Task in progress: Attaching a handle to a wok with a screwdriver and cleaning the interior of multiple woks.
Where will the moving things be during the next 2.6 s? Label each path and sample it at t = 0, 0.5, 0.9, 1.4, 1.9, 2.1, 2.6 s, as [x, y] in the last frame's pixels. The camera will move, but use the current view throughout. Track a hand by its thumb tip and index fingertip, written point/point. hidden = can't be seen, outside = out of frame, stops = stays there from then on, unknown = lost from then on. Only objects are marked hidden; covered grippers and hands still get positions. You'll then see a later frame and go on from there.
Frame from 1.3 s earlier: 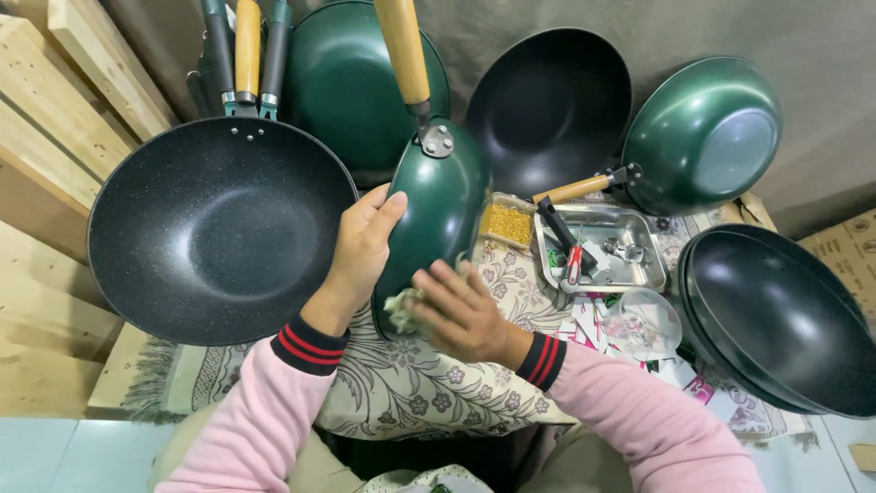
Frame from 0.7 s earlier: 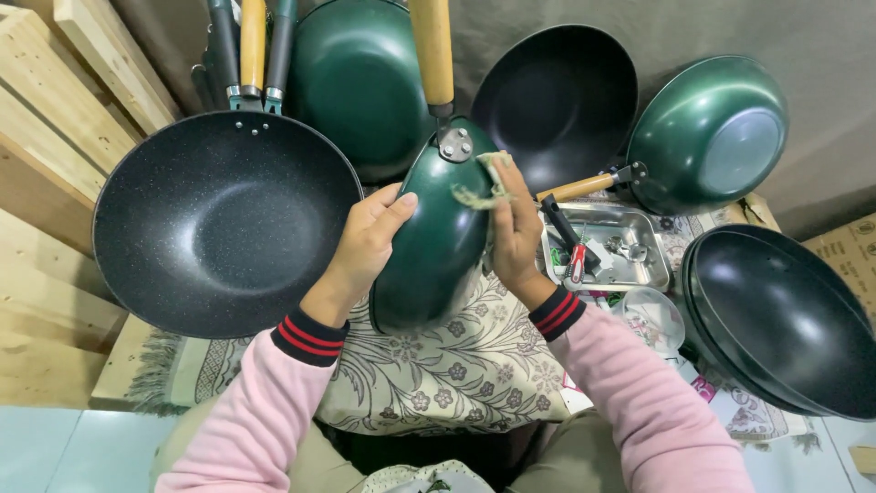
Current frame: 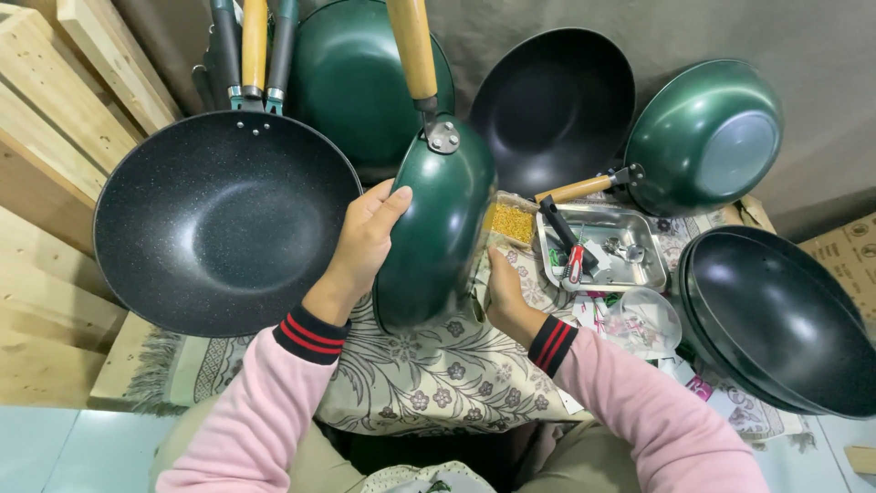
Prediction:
green wok with wooden handle: [433, 227] [432, 235] [445, 246] [455, 258] [455, 256] [451, 251] [444, 238]
beige cleaning rag: [479, 278] [443, 240] [513, 178] [532, 171] [540, 183] [530, 237] [508, 273]
left hand: [403, 188]/[424, 188] [416, 199]/[442, 203] [429, 211]/[456, 215] [439, 231]/[466, 233] [433, 228]/[460, 224] [426, 221]/[450, 217] [419, 209]/[411, 156]
right hand: [487, 231]/[495, 249] [432, 268]/[422, 224] [515, 189]/[511, 164] [529, 165]/[526, 154] [540, 172]/[535, 172] [532, 202]/[520, 208] [506, 280]/[511, 271]

